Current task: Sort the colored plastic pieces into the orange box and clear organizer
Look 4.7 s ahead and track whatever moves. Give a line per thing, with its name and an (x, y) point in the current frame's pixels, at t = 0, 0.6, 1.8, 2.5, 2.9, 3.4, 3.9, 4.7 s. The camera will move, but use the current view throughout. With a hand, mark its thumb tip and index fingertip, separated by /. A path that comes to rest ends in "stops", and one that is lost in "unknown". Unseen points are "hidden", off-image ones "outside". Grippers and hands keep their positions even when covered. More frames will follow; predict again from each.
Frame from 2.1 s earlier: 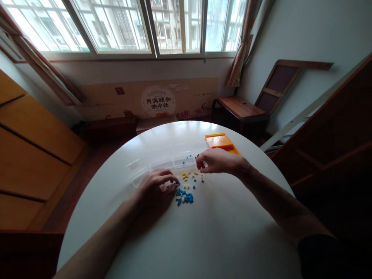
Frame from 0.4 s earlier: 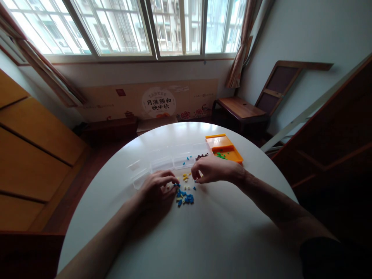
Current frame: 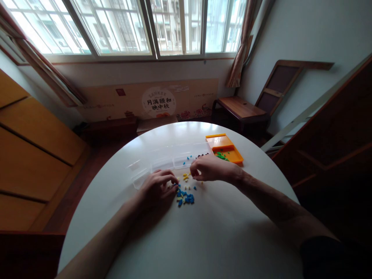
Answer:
small blue plastic piece: (192, 177) (190, 161) hidden hidden hidden hidden hidden hidden
small blue plastic piece: (195, 188) (195, 188) (194, 187) (189, 160) hidden hidden hidden hidden
small blue plastic piece: hidden hidden (181, 187) (181, 187) (181, 186) (182, 176) (188, 161) hidden
left hand: (177, 186)/(177, 186) (176, 186)/(178, 188) (177, 190)/(179, 189) (174, 190)/(177, 189) (173, 190)/(175, 190) (176, 190)/(175, 191) (175, 189)/(174, 191) (178, 194)/(176, 191)
right hand: (196, 176)/(196, 178) (195, 164)/(193, 166) (197, 184)/(196, 188) (192, 161)/(191, 163) (184, 187)/(184, 185) (185, 175)/(186, 177) (191, 163)/(191, 165) (193, 195)/(192, 194)

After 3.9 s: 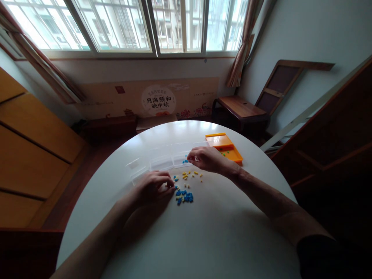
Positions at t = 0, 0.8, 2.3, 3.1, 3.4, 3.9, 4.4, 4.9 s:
small blue plastic piece: hidden (189, 193) (187, 161) hidden hidden hidden hidden hidden
small blue plastic piece: hidden hidden (191, 190) (191, 190) (191, 186) (192, 186) (192, 186) (188, 161)
left hand: (174, 187)/(173, 190) (176, 192)/(175, 189) (171, 176)/(172, 175) (172, 178)/(172, 178) (179, 190)/(178, 188) (179, 188)/(180, 190) (179, 190)/(178, 190) (176, 193)/(175, 192)
right hand: (190, 162)/(189, 163) (192, 193)/(190, 193) (188, 166)/(188, 165) (191, 174)/(191, 177) (190, 187)/(193, 184) (193, 188)/(193, 188) (194, 185)/(193, 187) (191, 162)/(190, 164)

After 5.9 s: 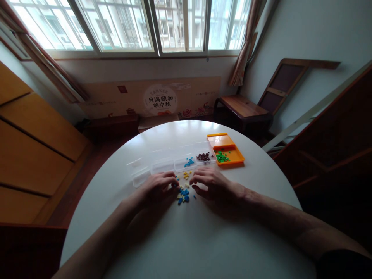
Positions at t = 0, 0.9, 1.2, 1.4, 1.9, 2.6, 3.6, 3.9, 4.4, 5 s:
small blue plastic piece: (178, 184) (176, 167) stops
small blue plastic piece: (195, 197) (194, 184) (195, 175) (195, 171) (191, 163) hidden hidden hidden hidden hidden
small blue plastic piece: hidden hidden hidden hidden hidden (184, 190) (189, 172) hidden hidden hidden
small blue plastic piece: hidden hidden hidden hidden hidden hidden hidden (188, 192) (187, 192) (187, 174)
left hand: (178, 187)/(178, 189) (177, 176)/(179, 176) (179, 182)/(180, 183) (177, 182)/(179, 183) (176, 190)/(178, 190) (181, 194)/(180, 193) (178, 192)/(178, 193) (175, 192)/(177, 192) (175, 189)/(176, 192) (175, 186)/(176, 188)
right hand: (194, 185)/(191, 186) (196, 185)/(196, 187) (199, 177)/(198, 177) (197, 173)/(197, 175) (193, 166)/(190, 165) (187, 196)/(184, 194) (191, 176)/(189, 176) (190, 197)/(190, 194) (189, 194)/(188, 193) (189, 176)/(188, 177)

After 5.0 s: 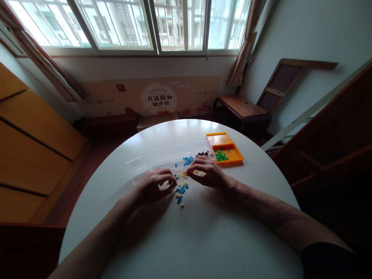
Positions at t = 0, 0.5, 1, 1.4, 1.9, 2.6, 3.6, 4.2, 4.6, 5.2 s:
small blue plastic piece: (187, 172) (191, 158) hidden hidden hidden hidden hidden hidden hidden hidden
small blue plastic piece: (176, 184) (174, 168) (173, 164) hidden hidden hidden hidden hidden hidden hidden
small blue plastic piece: hidden (172, 184) (172, 184) (172, 184) (173, 184) (175, 174) (174, 165) hidden hidden hidden
small blue plastic piece: hidden hidden hidden (187, 186) (187, 181) (186, 183) (186, 172) (189, 163) hidden hidden
small blue plastic piece: hidden (170, 187) (170, 187) (170, 187) (170, 187) (170, 187) (170, 187) (170, 184) (170, 182) (175, 166)
left hand: (174, 183)/(176, 186) (172, 170)/(172, 170) (172, 164)/(171, 165) (174, 183)/(175, 183) (172, 184)/(174, 184) (173, 175)/(174, 175) (172, 169)/(174, 168) (169, 186)/(170, 185) (168, 182)/(169, 185) (173, 167)/(174, 168)
right hand: (188, 174)/(188, 175) (195, 161)/(191, 160) (193, 164)/(191, 165) (188, 189)/(189, 187) (188, 182)/(188, 183) (187, 185)/(188, 187) (186, 174)/(187, 175) (190, 166)/(189, 166) (186, 191)/(184, 189) (185, 190)/(184, 191)

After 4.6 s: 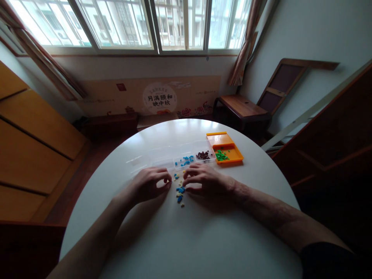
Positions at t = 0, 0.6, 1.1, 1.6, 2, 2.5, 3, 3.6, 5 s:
small blue plastic piece: (170, 181) (175, 165) hidden hidden hidden hidden hidden hidden hidden
small blue plastic piece: (184, 188) (184, 185) (185, 175) (185, 166) hidden hidden hidden hidden hidden
small blue plastic piece: hidden hidden hidden hidden (183, 178) (185, 168) (190, 157) hidden hidden
left hand: (168, 181)/(169, 184) (173, 166)/(174, 167) (172, 176)/(174, 177) (169, 180)/(171, 183) (171, 166)/(171, 168) (173, 168)/(174, 169) (173, 174)/(176, 174) (174, 170)/(175, 170) (176, 177)/(175, 179)
right hand: (186, 190)/(184, 188) (185, 189)/(185, 190) (186, 176)/(187, 177) (187, 170)/(185, 168) (185, 178)/(185, 179) (186, 169)/(186, 170) (194, 160)/(190, 157) (189, 168)/(187, 168) (187, 184)/(185, 185)

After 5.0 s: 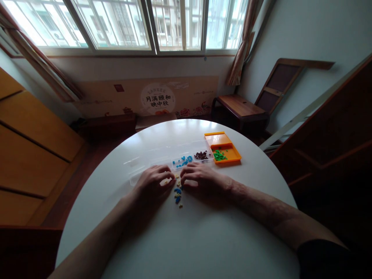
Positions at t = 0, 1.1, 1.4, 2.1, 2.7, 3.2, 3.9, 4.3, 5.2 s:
small blue plastic piece: (175, 179) (173, 171) (174, 164) hidden hidden hidden hidden hidden hidden
small blue plastic piece: (181, 183) (188, 158) (187, 157) hidden hidden hidden hidden hidden hidden
small blue plastic piece: hidden hidden hidden (177, 189) (179, 187) (177, 175) hidden hidden hidden
small blue plastic piece: hidden hidden hidden hidden hidden (182, 180) (188, 160) (188, 161) hidden
small blue plastic piece: hidden hidden hidden hidden hidden hidden hidden (178, 189) (177, 176)
left hand: (173, 179)/(173, 181) (171, 171)/(171, 171) (172, 164)/(172, 164) (176, 189)/(177, 189) (177, 189)/(179, 189) (176, 176)/(177, 176) (175, 185)/(177, 185) (177, 192)/(181, 192) (178, 178)/(176, 177)
right hand: (184, 185)/(182, 186) (189, 161)/(188, 160) (191, 160)/(189, 160) (190, 165)/(187, 166) (189, 168)/(186, 169) (182, 181)/(183, 178) (188, 162)/(189, 163) (189, 163)/(189, 162) (181, 184)/(182, 179)

